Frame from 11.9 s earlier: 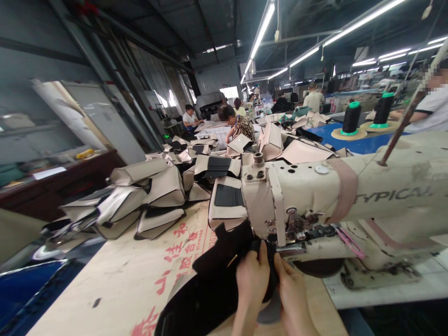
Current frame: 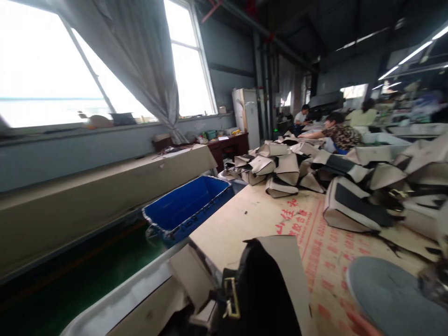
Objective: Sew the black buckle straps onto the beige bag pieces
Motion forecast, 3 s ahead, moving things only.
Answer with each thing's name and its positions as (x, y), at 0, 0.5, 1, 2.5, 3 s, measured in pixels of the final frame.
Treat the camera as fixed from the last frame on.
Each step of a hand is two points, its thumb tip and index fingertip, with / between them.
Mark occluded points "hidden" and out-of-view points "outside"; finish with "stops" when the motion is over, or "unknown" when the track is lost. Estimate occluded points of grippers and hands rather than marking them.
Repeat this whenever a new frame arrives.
beige bag with black lining and gold buckle strap: hidden (361, 295) (421, 289) (429, 283) (441, 290)

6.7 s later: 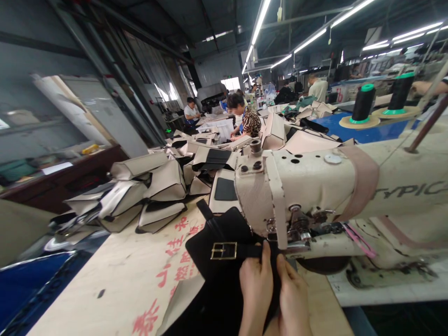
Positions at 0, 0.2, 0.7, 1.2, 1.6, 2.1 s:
beige bag with black lining and gold buckle strap: (217, 285) (214, 283) (213, 285) (214, 280) (210, 279) (210, 279)
right hand: (278, 259)/(270, 257) (276, 257)/(270, 256) (278, 260)/(278, 258) (276, 253)/(271, 268) (274, 253)/(272, 265) (273, 253)/(278, 269)

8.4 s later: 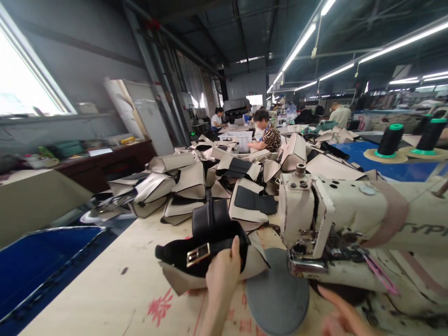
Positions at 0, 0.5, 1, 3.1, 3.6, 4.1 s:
beige bag with black lining and gold buckle strap: (209, 254) (214, 254) (176, 305) hidden hidden outside
left hand: (237, 242)/(240, 265) (260, 233)/(250, 224) (228, 283)/(235, 265) (282, 261)/(287, 259) (275, 238)/(278, 238) outside/(295, 317)

